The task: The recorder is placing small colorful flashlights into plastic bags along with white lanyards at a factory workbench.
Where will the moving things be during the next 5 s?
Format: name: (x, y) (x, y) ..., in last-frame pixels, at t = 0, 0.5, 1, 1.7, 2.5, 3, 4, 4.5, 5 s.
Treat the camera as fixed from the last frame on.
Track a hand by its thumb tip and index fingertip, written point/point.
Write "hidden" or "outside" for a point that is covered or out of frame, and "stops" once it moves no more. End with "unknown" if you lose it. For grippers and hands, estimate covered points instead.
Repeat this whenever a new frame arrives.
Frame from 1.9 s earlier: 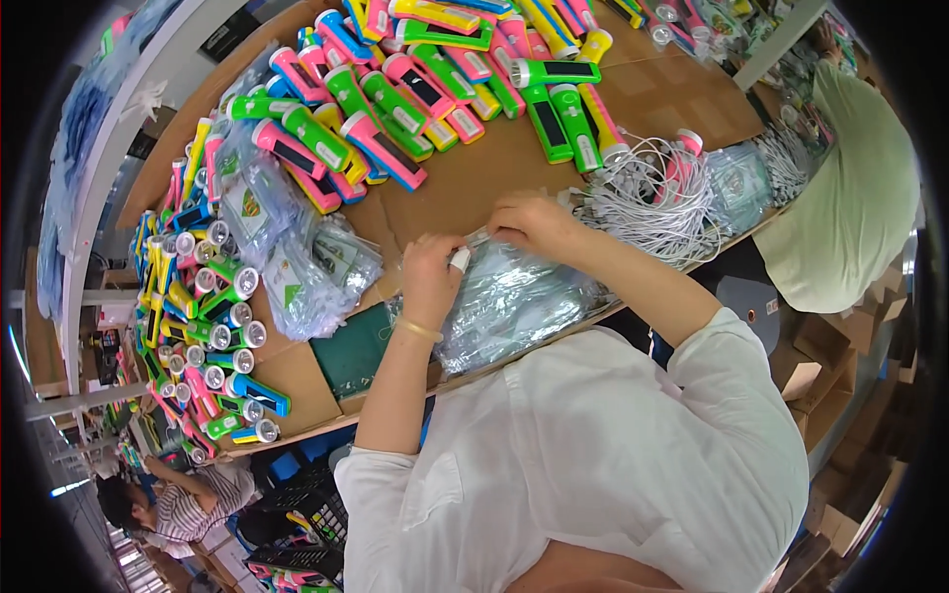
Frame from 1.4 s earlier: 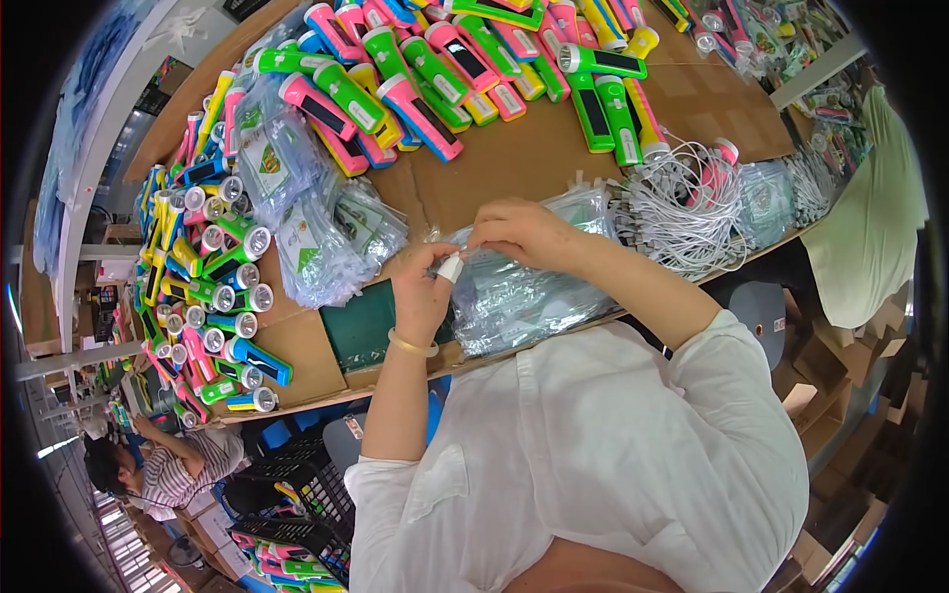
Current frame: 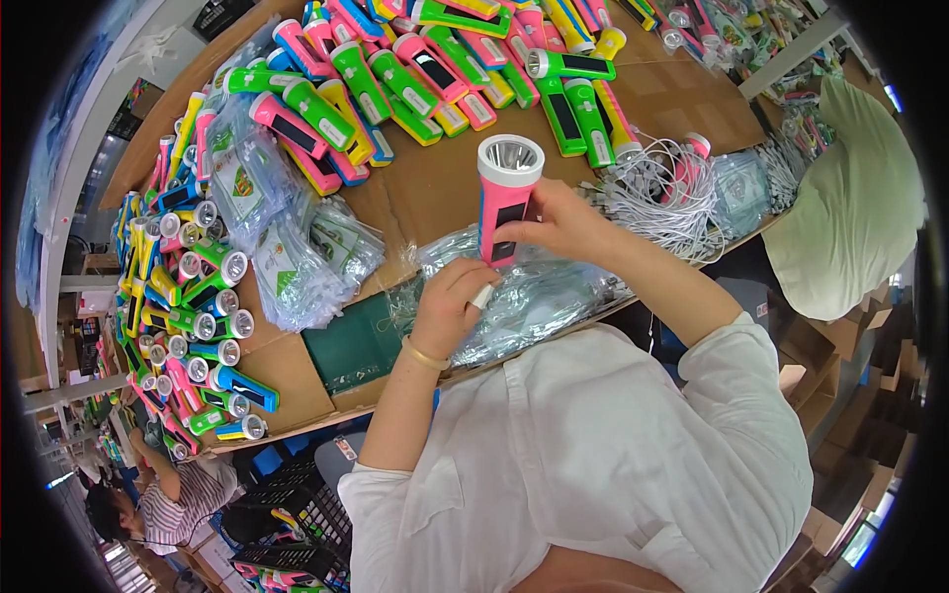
pink and blue flashlight: (506, 202) (523, 254) (532, 272) (530, 267) (517, 273) (517, 285) (517, 310) (603, 110) (717, 32)
clear plastic bag: (519, 296) (539, 291) (539, 282) (531, 279) (519, 286) (515, 304) (518, 314) (600, 102) (717, 32)
white cable lanyard: hidden hidden hidden (621, 185) (517, 245) hidden hidden hidden hidden
left hand: (479, 293)/(492, 279) (461, 294)/(472, 283) (455, 298)/(459, 286) (466, 296)/(463, 286) (453, 292)/(444, 280) (445, 302)/(443, 288) (475, 257)/(481, 247) (460, 267)/(476, 239) (485, 261)/(482, 252)
right hand: (495, 240)/(489, 192) (544, 258)/(532, 233) (629, 162)/(633, 152) (693, 164)/(682, 173) (561, 244)/(566, 243) (465, 306)/(462, 283) (571, 301)/(562, 293) (625, 102)/(621, 105) (600, 85)/(593, 73)

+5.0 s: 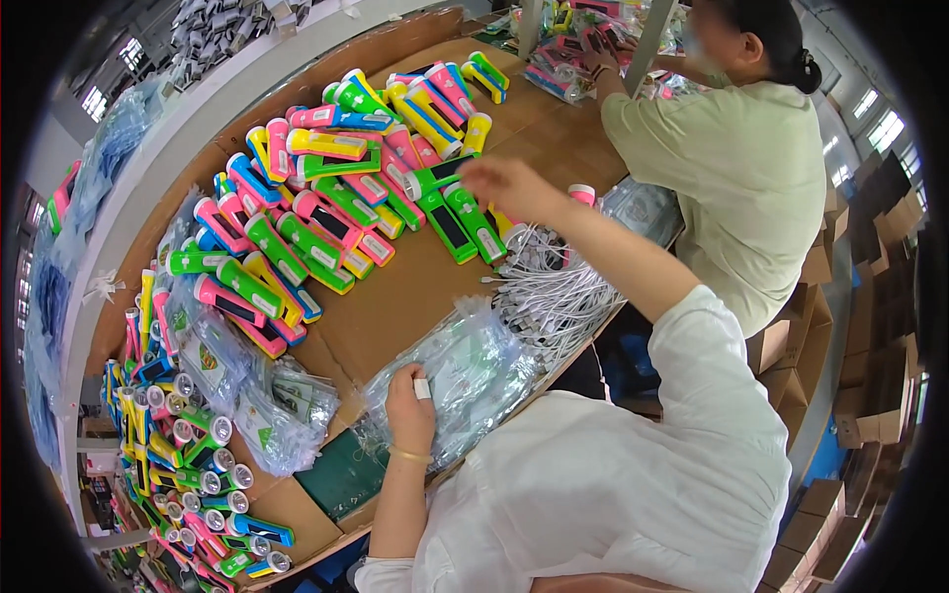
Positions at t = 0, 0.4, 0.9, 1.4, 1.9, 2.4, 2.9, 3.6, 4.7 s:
yellow and green flashlight: (248, 288) (248, 288) (248, 288) (248, 288) (248, 288) (279, 254) (423, 364) (481, 384) (481, 382)
clear plastic bag: (467, 378) (468, 398) (454, 410) (463, 396) (451, 396) (453, 399) (468, 409) (477, 388) (478, 385)
left hand: (423, 378)/(418, 371) (422, 385)/(418, 376) (405, 410)/(396, 401) (416, 428)/(414, 419) (449, 438)/(456, 425) (431, 434)/(436, 416) (436, 416)/(434, 411) (428, 415)/(426, 409) (438, 420)/(430, 412)
right hand: (466, 187)/(459, 177) (439, 374)/(440, 365) (432, 396)/(414, 395) (467, 369)/(461, 365) (281, 325)/(265, 282) (296, 289)/(306, 256) (460, 393)/(435, 359) (524, 230)/(530, 218) (545, 171)/(550, 165)

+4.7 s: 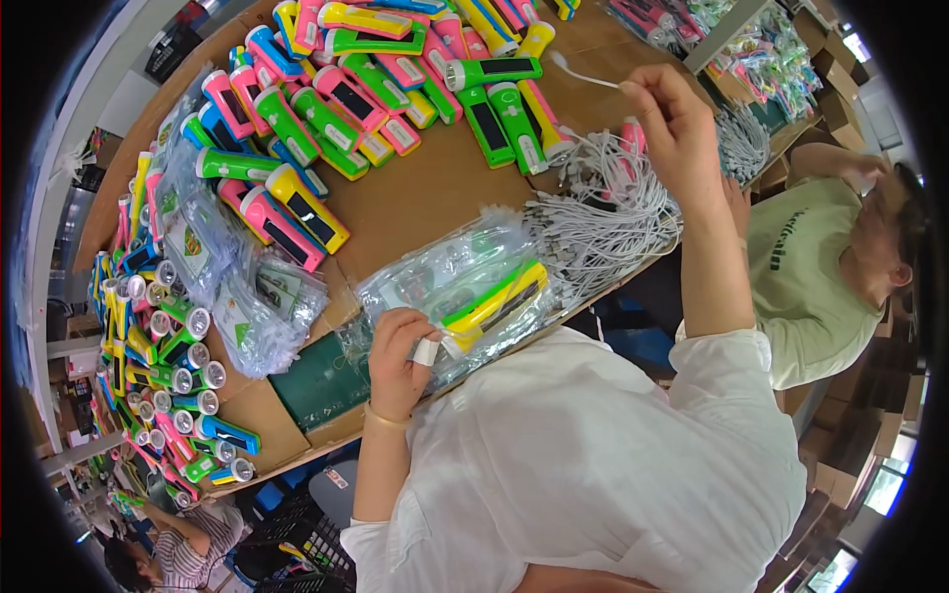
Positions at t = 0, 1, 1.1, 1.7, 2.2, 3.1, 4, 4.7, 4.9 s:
yellow and green flashlight: (494, 305) (487, 313) (484, 314) (477, 323) (482, 320) outside hidden hidden hidden
clear plastic bag: (489, 308) (484, 317) (482, 320) (469, 346) (478, 328) outside hidden hidden hidden
white cable lanyard: (596, 79) (461, 291) (456, 298) hidden hidden hidden hidden hidden hidden
left hand: (436, 340)/(429, 330) (420, 336)/(410, 325) (419, 339)/(412, 329) (426, 346)/(427, 335) (415, 355)/(412, 349) (445, 312)/(441, 295) (437, 319)/(432, 309) (416, 359)/(400, 336) (391, 368)/(382, 341)
right hand: (622, 89)/(627, 85) (515, 265)/(521, 263) (505, 280)/(510, 273) (439, 344)/(433, 324) (525, 282)/(527, 269) outside (464, 281)/(456, 265) (642, 29)/(664, 49) (638, 19)/(675, 47)

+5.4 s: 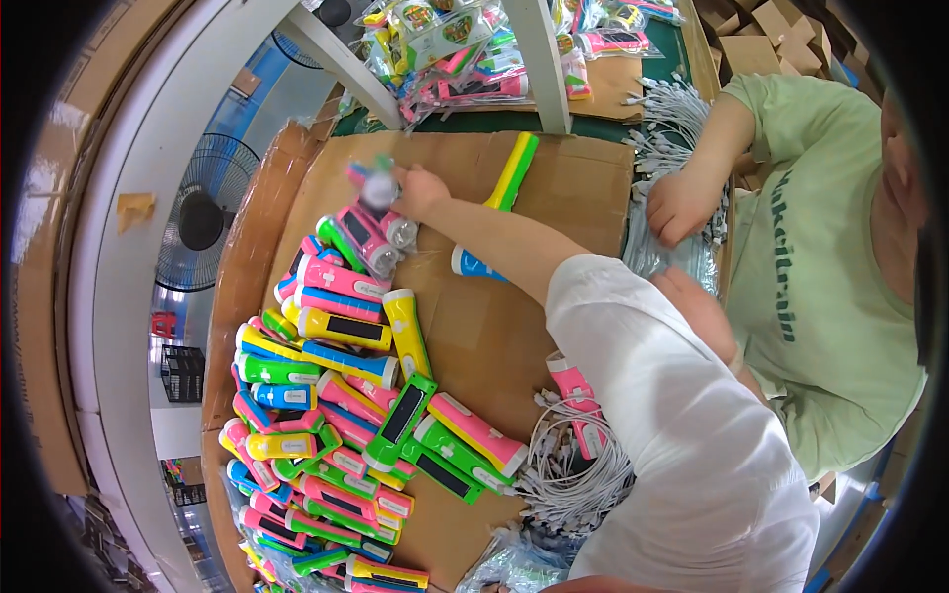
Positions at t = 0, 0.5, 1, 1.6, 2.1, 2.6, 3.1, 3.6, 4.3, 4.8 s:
yellow and pink flashlight: (387, 572) (387, 572) (387, 572) (387, 572) (387, 572) (387, 572) (387, 572) (387, 572) (383, 554) outside
clear plastic bag: hidden hidden hidden hidden (546, 555) (552, 567) (541, 576) (551, 589) (566, 566) (559, 590)
bagged pink and blue flashlight: (374, 184) (386, 191) (413, 175) hidden hidden hidden hidden hidden hidden hidden
left hand: (500, 584)/(479, 575) (518, 579)/(495, 574) (526, 572)/(504, 570) (530, 577)/(508, 574) (501, 572)/(502, 572) (504, 583)/(495, 580) outside outside outside/(567, 592) outside
right hand: (391, 209)/(391, 177) (424, 194)/(422, 176) (450, 173)/(447, 159) (357, 130)/(358, 105) (460, 565)/(448, 556) (513, 564)/(504, 561) (520, 572)/(514, 571) outside (398, 560)/(397, 540) outside

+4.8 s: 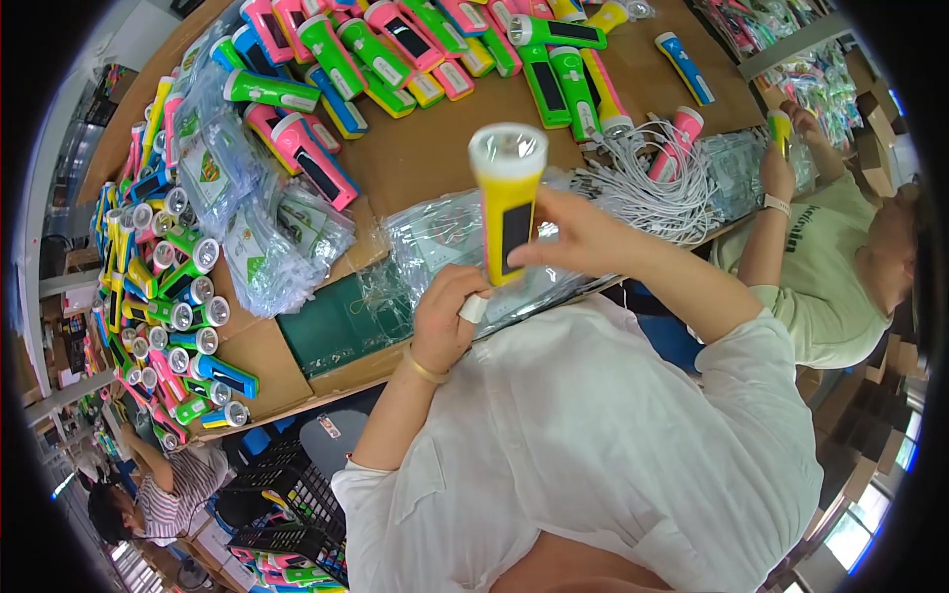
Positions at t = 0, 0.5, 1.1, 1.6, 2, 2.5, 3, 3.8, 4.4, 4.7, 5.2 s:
yellow and pink flashlight: (507, 205) (525, 291) (549, 284) (544, 282) (541, 285) (524, 294) (510, 316) (580, 191) hidden hidden hidden
clear plastic bag: (534, 291) (524, 294) (535, 287) (533, 286) (533, 290) (518, 299) (498, 319) (546, 174) hidden hidden hidden
clear plastic bag: hidden hidden hidden hidden hidden hidden hidden hidden (519, 259) (520, 282) (513, 281)
white cable lanyard: hidden hidden hidden (673, 98) (577, 228) (506, 278) hidden hidden hidden hidden hidden
left hand: (481, 295)/(484, 286) (485, 296)/(493, 284) (479, 295)/(480, 284) (474, 294)/(470, 283) (475, 298)/(470, 289) (467, 301)/(453, 294) (459, 309)/(459, 299) (472, 283)/(473, 273) (468, 286)/(473, 270) (479, 278)/(473, 268) (451, 289)/(449, 278)
right hand: (511, 263)/(497, 212) (557, 283)/(544, 268) (663, 130)/(667, 126) (695, 103)/(693, 101) (635, 198)/(643, 206) (529, 276)/(539, 262) (486, 311)/(482, 293) (613, 155)/(612, 157) (558, 132)/(547, 107) (512, 258)/(512, 249) (528, 237)/(527, 229)

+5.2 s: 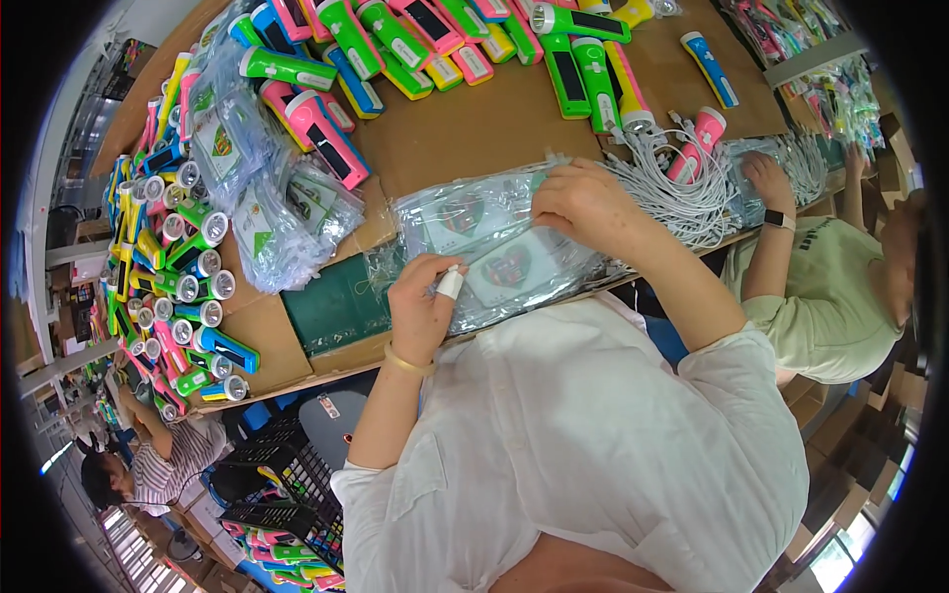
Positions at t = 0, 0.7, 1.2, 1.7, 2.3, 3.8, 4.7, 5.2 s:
pink and blue flashlight: (328, 139) (328, 139) (333, 133) (482, 202) (510, 261) (537, 286) (515, 300) (501, 309)
clear plastic bag: (522, 270) (517, 283) (511, 284) (519, 286) (502, 281) (526, 292) (510, 302) (494, 307)
white cable lanyard: hidden hidden hidden hidden hidden (546, 254) (509, 285) (485, 278)
left hand: (458, 273)/(457, 262) (445, 284)/(443, 266) (484, 327)/(489, 320) (465, 298)/(466, 292) (440, 299)/(438, 297) (470, 287)/(462, 281) (458, 297)/(447, 289) (451, 303)/(452, 293)
right hand: (540, 226)/(540, 218) (474, 272)/(467, 265) (328, 163)/(353, 142) (495, 252)/(476, 215) (543, 262)/(522, 234) (601, 246)/(634, 258) (543, 291)/(568, 287) (513, 294)/(505, 281)

